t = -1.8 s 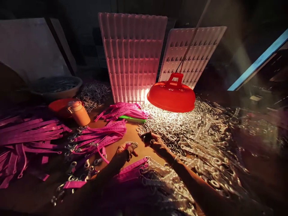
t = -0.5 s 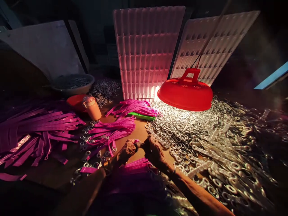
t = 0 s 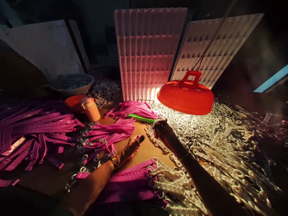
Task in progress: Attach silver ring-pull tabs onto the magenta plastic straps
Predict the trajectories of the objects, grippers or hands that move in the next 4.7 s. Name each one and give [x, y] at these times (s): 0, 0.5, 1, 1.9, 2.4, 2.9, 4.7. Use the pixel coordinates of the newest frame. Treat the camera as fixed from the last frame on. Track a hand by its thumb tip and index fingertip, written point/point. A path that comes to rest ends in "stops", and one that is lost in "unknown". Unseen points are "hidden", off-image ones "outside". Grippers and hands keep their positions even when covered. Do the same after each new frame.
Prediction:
magenta plastic strap: [137, 139] [140, 141] [138, 148] [141, 181] [137, 192] hidden hidden
silver ring-pull tab: [142, 139] [145, 139] [143, 148] hidden hidden hidden hidden
left hand: [144, 139]/[141, 142] [144, 136]/[144, 142] [147, 145]/[144, 152] [150, 185]/[147, 199] [130, 188]/[124, 197] [124, 136]/[127, 138] unknown
right hand: [156, 126]/[157, 127] [148, 138]/[148, 139] unknown

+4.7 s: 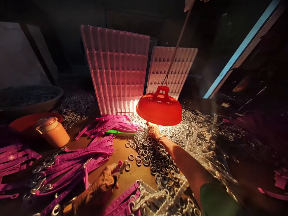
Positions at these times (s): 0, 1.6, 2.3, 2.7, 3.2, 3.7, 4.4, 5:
magenta plastic strap: hidden [114, 170] [116, 171] [118, 162] [122, 164] [122, 176] outside outside
silver ring-pull tab: hidden [121, 168] [122, 173] [122, 161] [128, 161] [127, 172] hidden hidden
right hand: [151, 128]/[145, 126] [131, 170]/[127, 167] [130, 172]/[128, 172] [137, 143]/[137, 144] [131, 162]/[132, 162] [128, 164]/[129, 168] outside outside

